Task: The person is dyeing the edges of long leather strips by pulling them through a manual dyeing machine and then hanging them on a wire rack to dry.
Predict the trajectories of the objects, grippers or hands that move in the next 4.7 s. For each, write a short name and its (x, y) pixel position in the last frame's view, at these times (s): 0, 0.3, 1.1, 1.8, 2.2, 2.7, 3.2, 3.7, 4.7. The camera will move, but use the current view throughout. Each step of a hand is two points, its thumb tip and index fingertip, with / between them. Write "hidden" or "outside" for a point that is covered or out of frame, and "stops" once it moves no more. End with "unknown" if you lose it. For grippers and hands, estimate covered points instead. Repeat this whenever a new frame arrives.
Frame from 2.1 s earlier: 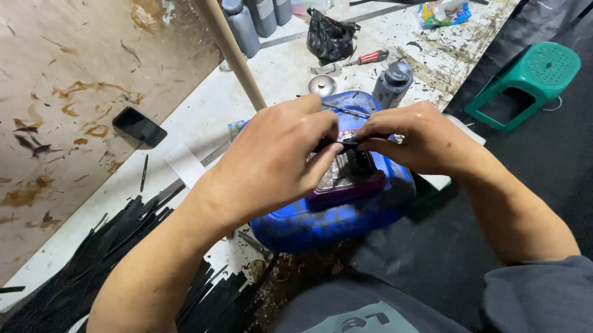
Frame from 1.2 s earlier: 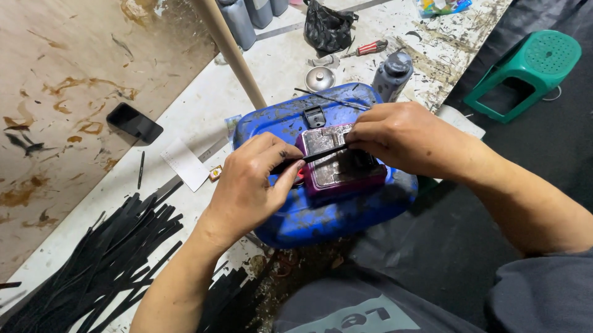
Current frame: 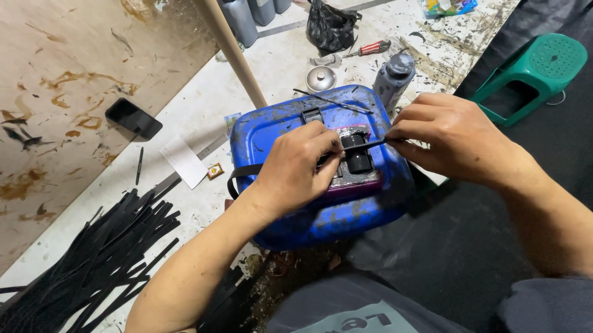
long black leather strip: (248, 170) (248, 171) (250, 175) (366, 150) stops
right hand: (389, 143)/(391, 141) (364, 150)/(364, 143) (368, 149)/(370, 146) (392, 148)/(394, 146) (386, 152)/(385, 147) (388, 156)/(388, 148) stops

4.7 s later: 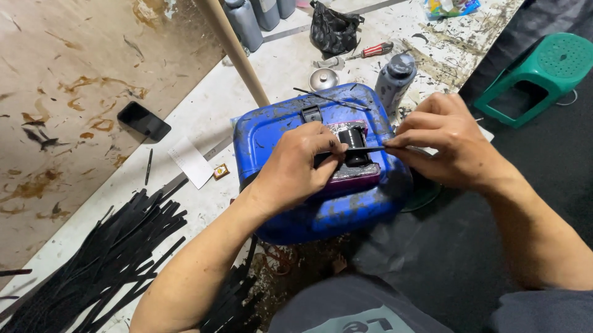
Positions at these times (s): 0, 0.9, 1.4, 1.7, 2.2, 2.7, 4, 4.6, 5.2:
right hand: (390, 154)/(386, 147) (371, 152)/(372, 146) (371, 152)/(371, 147) (371, 155)/(369, 143) (370, 157)/(371, 145) (369, 157)/(368, 145) (397, 150)/(403, 146) (397, 154)/(404, 149) (372, 158)/(372, 147)

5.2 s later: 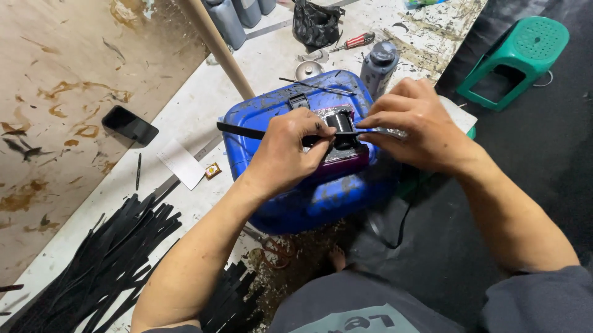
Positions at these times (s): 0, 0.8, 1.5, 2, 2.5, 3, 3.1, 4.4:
long black leather strip: (350, 133) (361, 132) (341, 134) (346, 134) (361, 132) (380, 129) (383, 128) (379, 116)
left hand: (326, 140)/(332, 140) (327, 138)/(332, 137) (325, 140)/(332, 138) (326, 141)/(335, 136) (332, 135)/(332, 146) (351, 127)/(346, 131) (351, 126)/(345, 131) (347, 124)/(354, 115)
right hand: (360, 139)/(359, 128) (382, 136)/(385, 129) (350, 136)/(352, 130) (361, 135)/(362, 128) (378, 130)/(385, 122) (398, 124)/(411, 122) (401, 122)/(414, 120) (395, 96)/(425, 119)

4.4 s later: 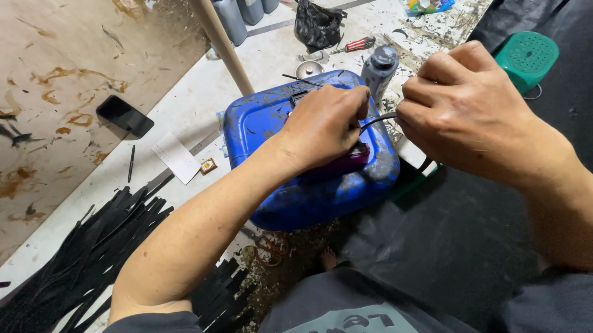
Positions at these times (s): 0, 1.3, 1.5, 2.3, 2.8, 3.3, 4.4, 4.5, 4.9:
long black leather strip: (382, 117) (391, 193) (375, 228) outside outside outside outside outside outside
left hand: (349, 125)/(357, 116) (394, 201)/(390, 214) (369, 234)/(370, 250) outside outside outside outside outside outside
right hand: (399, 98)/(428, 122) (411, 207)/(410, 207) (389, 243)/(398, 229) outside outside outside outside outside outside

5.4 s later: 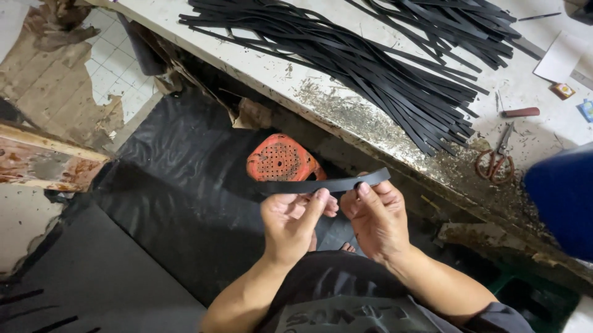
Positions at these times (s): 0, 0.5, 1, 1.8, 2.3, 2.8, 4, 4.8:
long black leather strip: (324, 185) (297, 185) (277, 191) (271, 183) (276, 178) (293, 160) (218, 152) (167, 118)
left hand: (326, 193)/(326, 195) (279, 198)/(282, 201) (279, 199)/(289, 209) (248, 199)/(261, 210) (258, 194)/(271, 202) (225, 200)/(235, 212) (180, 184)/(193, 189) (129, 151)/(135, 155)
right hand: (360, 185)/(360, 188) (353, 174)/(353, 178) (322, 183)/(320, 188) (320, 170)/(318, 169) (311, 169)/(308, 170) (387, 125)/(392, 128) (299, 118)/(307, 126) (238, 79)/(251, 80)

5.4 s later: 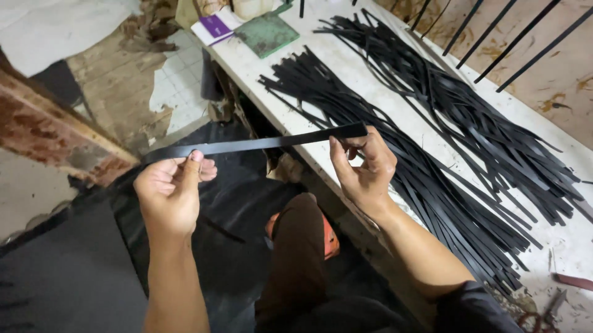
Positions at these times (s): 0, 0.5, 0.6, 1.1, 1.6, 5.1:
long black leather strip: (246, 145) (291, 65) (309, 28) outside hidden hidden
left hand: (194, 154)/(198, 155) (242, 73)/(245, 85) (267, 37)/(271, 52) outside unknown
right hand: (335, 139)/(342, 148) (368, 58)/(375, 67) (396, 16)/(409, 22) outside unknown

